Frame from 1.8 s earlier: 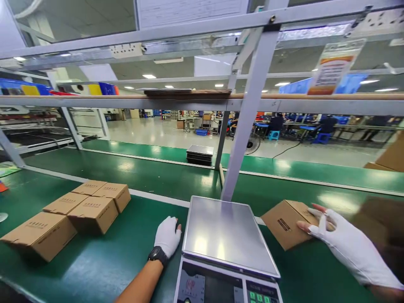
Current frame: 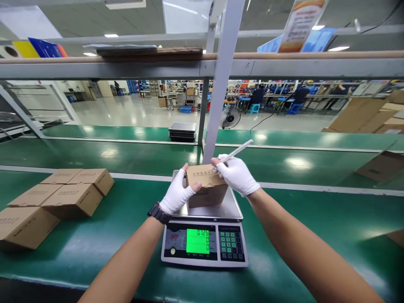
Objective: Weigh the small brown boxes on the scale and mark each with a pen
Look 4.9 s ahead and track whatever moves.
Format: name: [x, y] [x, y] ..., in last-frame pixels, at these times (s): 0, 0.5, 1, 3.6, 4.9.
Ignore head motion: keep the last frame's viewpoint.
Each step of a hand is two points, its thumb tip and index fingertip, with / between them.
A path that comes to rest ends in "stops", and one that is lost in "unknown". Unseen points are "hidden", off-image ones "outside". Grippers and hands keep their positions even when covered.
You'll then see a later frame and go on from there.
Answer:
small brown cardboard box: hidden hidden hidden [288, 205] [202, 188]
white pen: [232, 155] [216, 151] [217, 151] [305, 210] hidden
left hand: [201, 183]/[186, 165] [200, 183]/[187, 164] [201, 184]/[187, 165] [165, 205]/[167, 199] [166, 202]/[165, 198]
right hand: [213, 159]/[216, 169] [204, 159]/[205, 167] [205, 159]/[205, 167] [292, 209]/[306, 197] [249, 207]/[246, 206]

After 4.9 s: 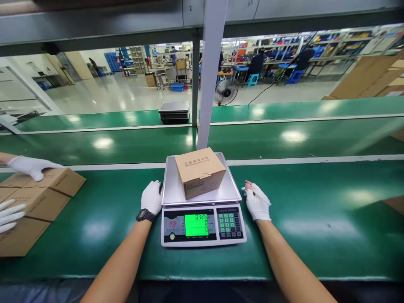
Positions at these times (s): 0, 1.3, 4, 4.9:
small brown cardboard box: [199, 172] [199, 173] [60, 196] [60, 196]
small brown cardboard box: hidden hidden [227, 164] [203, 173]
white pen: hidden [209, 133] [236, 148] [261, 197]
left hand: [163, 190]/[162, 186] [194, 173]/[177, 152] [160, 190]/[158, 184] [159, 193]/[157, 186]
right hand: [247, 186]/[244, 185] [194, 143]/[197, 153] [226, 150]/[230, 140] [246, 190]/[241, 196]

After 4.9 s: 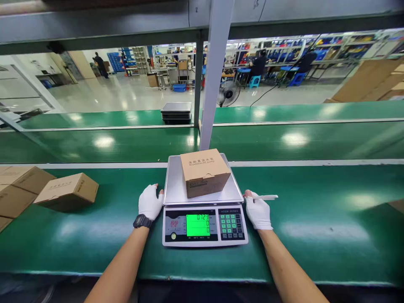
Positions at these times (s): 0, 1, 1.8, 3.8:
small brown cardboard box: [205, 173] [205, 173] [205, 174] [50, 209]
white pen: [263, 198] [219, 133] [217, 134] hidden
left hand: [161, 191]/[158, 185] [193, 188]/[189, 177] [194, 188]/[190, 177] [135, 194]/[131, 187]
right hand: [248, 191]/[242, 196] [202, 143]/[205, 153] [203, 144]/[205, 153] unknown

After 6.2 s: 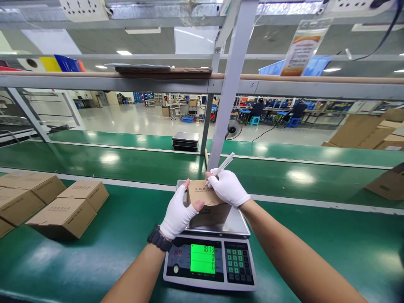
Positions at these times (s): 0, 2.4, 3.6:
small brown cardboard box: [208, 202] [44, 237] hidden
left hand: [202, 201]/[188, 181] [152, 202]/[149, 202] [157, 195]/[154, 203]
right hand: [208, 173]/[209, 183] [248, 210]/[246, 211] [246, 213]/[242, 215]

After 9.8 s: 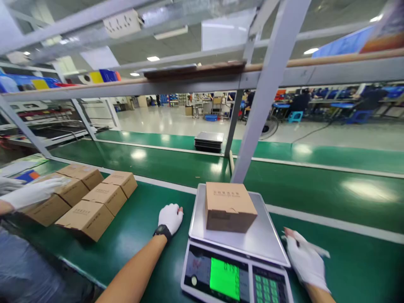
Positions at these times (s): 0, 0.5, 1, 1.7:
white pen: [309, 246] [316, 249] [254, 177] [244, 173]
left hand: [180, 208]/[176, 213] [176, 225]/[176, 234] [219, 221]/[215, 207] [217, 220]/[215, 208]
right hand: [288, 234]/[284, 235] [288, 235]/[286, 242] [233, 181]/[236, 191] [227, 178]/[230, 188]

